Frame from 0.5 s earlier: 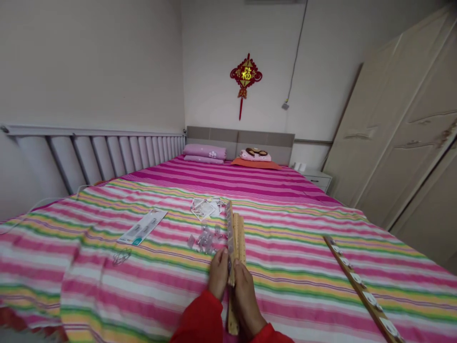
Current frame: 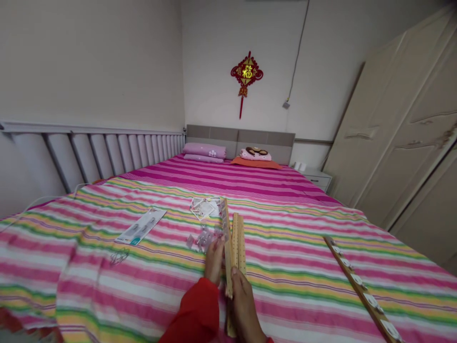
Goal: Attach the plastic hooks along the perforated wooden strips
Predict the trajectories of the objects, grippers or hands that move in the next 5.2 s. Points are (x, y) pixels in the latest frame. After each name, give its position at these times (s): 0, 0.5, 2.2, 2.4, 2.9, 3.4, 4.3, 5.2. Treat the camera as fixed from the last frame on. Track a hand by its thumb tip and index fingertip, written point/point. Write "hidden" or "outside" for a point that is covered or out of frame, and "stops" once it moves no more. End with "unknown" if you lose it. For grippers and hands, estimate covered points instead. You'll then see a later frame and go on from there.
perforated wooden strip: (227, 245) (229, 251) (262, 271) (264, 269) (257, 268) (264, 271) stops
darker perforated wooden strip: (357, 284) (357, 284) (357, 284) (357, 284) (357, 284) (357, 284) (372, 301) (257, 250)
right hand: (232, 268)/(225, 267) (235, 287)/(232, 281) (269, 307)/(260, 316) (271, 298)/(264, 312) (260, 297)/(250, 296) (311, 334)/(296, 338) outside (279, 292)/(272, 287)

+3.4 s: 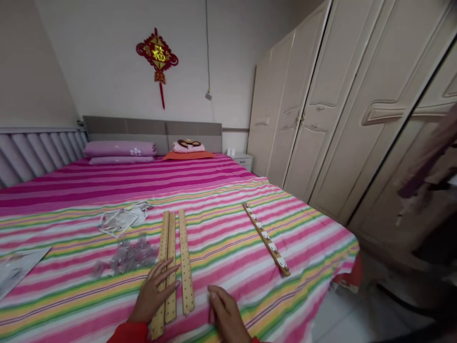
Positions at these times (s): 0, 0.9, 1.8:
darker perforated wooden strip: (264, 236) (265, 238) (176, 245)
left hand: (177, 280)/(178, 267) (177, 279)/(178, 267) (157, 270)/(161, 260)
right hand: (221, 289)/(214, 298) (283, 268)/(286, 271) (190, 273)/(188, 271)

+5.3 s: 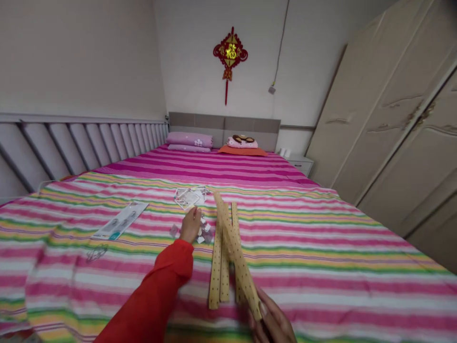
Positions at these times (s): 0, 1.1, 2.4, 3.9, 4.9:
darker perforated wooden strip: (235, 249) (252, 247) stops
white plastic hook: hidden hidden hidden (198, 248) (257, 289)
left hand: (200, 210)/(201, 210) (216, 267)/(216, 264) (184, 286)/(206, 313) (202, 244)/(199, 249) (258, 286)/(257, 287)
right hand: (265, 303)/(254, 284) (267, 282)/(260, 269) (373, 307)/(327, 335) (280, 279)/(278, 319) (263, 287)/(257, 273)

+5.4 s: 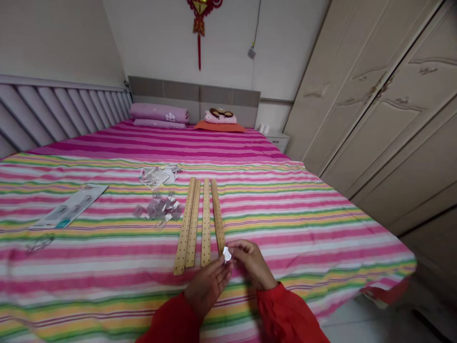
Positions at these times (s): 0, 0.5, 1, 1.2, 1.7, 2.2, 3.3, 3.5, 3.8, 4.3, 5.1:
white plastic hook: (227, 254) (225, 242) (223, 241) (223, 241) (222, 240) (222, 241) stops
left hand: (224, 258)/(226, 256) (223, 258)/(221, 252) (212, 251)/(220, 243) (210, 253)/(221, 241) (212, 252)/(222, 241) (214, 252)/(222, 241) (213, 252)/(223, 240) (213, 250)/(223, 240) (210, 250)/(219, 236) (210, 250)/(221, 238) (169, 223)/(170, 216)
right hand: (229, 248)/(228, 246) (227, 237)/(225, 235) (223, 235)/(223, 234) (222, 234)/(222, 234) (221, 234)/(220, 235) (224, 235)/(224, 234) (229, 241)/(220, 236) (227, 243)/(217, 237) (230, 240)/(224, 231) (229, 245)/(219, 241) (229, 246)/(223, 243)

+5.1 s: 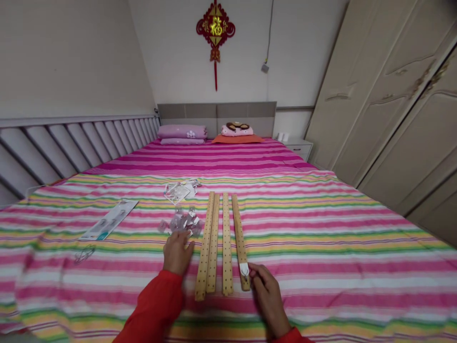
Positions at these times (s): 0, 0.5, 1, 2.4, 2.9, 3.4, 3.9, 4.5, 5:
white plastic hook: hidden hidden hidden (226, 247) (248, 264) (248, 250) (244, 248) stops
left hand: (190, 239)/(191, 232) (191, 237)/(187, 232) (187, 236)/(185, 236) (222, 254)/(224, 245) (248, 269)/(248, 253) (251, 247)/(245, 243) (245, 243)/(245, 242) (243, 242)/(246, 243) (242, 241)/(247, 243)
right hand: (253, 271)/(246, 266) (252, 271)/(246, 266) (252, 272)/(246, 265) (255, 260)/(248, 261) (257, 262)/(257, 263) (253, 248)/(252, 247) (245, 247)/(247, 247) stops

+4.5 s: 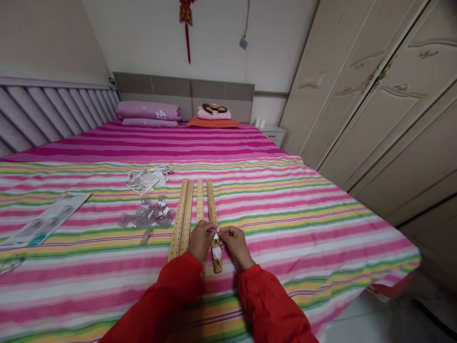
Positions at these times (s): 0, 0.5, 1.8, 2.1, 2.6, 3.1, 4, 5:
darker perforated wooden strip: (213, 220) (213, 220) (213, 220) (213, 223) (218, 239) stops
white plastic hook: (217, 253) (217, 253) (217, 253) (217, 254) (221, 274) stops
white plastic hook: (216, 235) (216, 236) (216, 236) (215, 236) (219, 250) stops
left hand: (216, 228)/(219, 229) (214, 228)/(219, 229) (201, 249)/(215, 228) (202, 249)/(210, 227) (206, 264)/(216, 241) (168, 216)/(169, 210) (162, 205)/(162, 205) (218, 252)/(219, 248)
right hand: (217, 231)/(219, 232) (216, 231)/(220, 232) (221, 229)/(220, 235) (220, 228)/(221, 240) (226, 242)/(227, 257) (228, 243)/(225, 254) (228, 243)/(225, 253) (220, 246)/(219, 247)

